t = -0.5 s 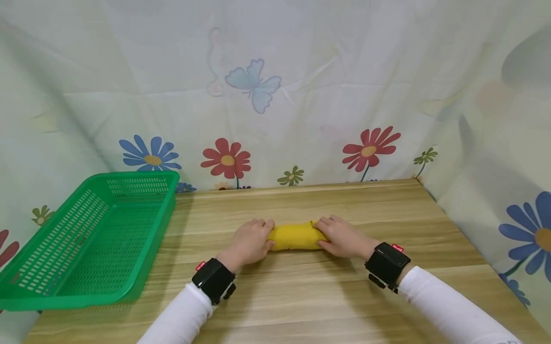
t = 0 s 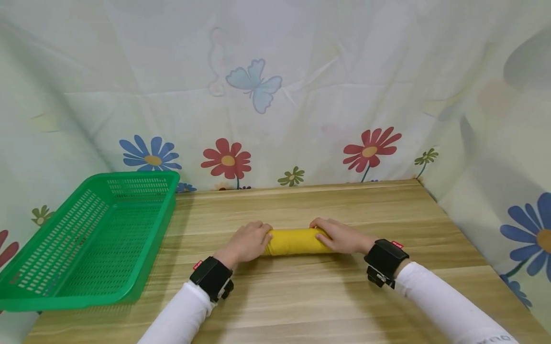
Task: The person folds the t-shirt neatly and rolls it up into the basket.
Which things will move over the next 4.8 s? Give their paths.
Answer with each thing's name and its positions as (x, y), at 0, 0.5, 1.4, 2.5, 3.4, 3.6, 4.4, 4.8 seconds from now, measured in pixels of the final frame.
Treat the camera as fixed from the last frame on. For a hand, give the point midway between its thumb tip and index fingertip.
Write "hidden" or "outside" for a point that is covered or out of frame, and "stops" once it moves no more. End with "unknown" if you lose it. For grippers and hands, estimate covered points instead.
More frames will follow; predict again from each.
yellow t-shirt: (295, 242) (295, 240) (293, 234) (293, 226) (284, 217) (275, 215) (217, 190) (175, 186)
left hand: (277, 231) (282, 228) (285, 234) (284, 227) (273, 220) (264, 218) (201, 202) (162, 200)
right hand: (315, 231) (314, 228) (311, 231) (308, 223) (298, 213) (291, 211) (268, 218) (267, 231)

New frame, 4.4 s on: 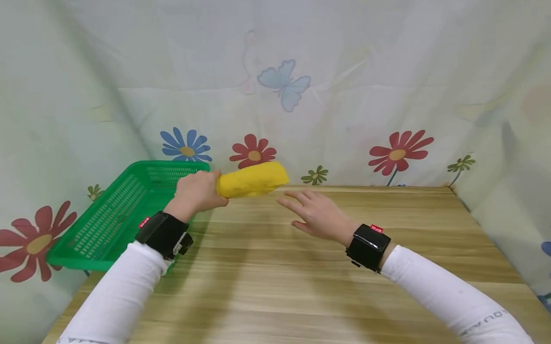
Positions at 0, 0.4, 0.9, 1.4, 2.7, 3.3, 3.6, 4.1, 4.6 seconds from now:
yellow t-shirt: (243, 182) (206, 175) (167, 180) (156, 195) (177, 205) (181, 211) (182, 213) (180, 215) (177, 217)
left hand: (228, 192) (194, 187) (160, 195) (152, 207) (180, 211) (187, 211) (188, 212) (191, 211) (192, 199)
right hand: (289, 212) (287, 224) (275, 234) (259, 236) (247, 245) (249, 246) (249, 246) (255, 242) (265, 239)

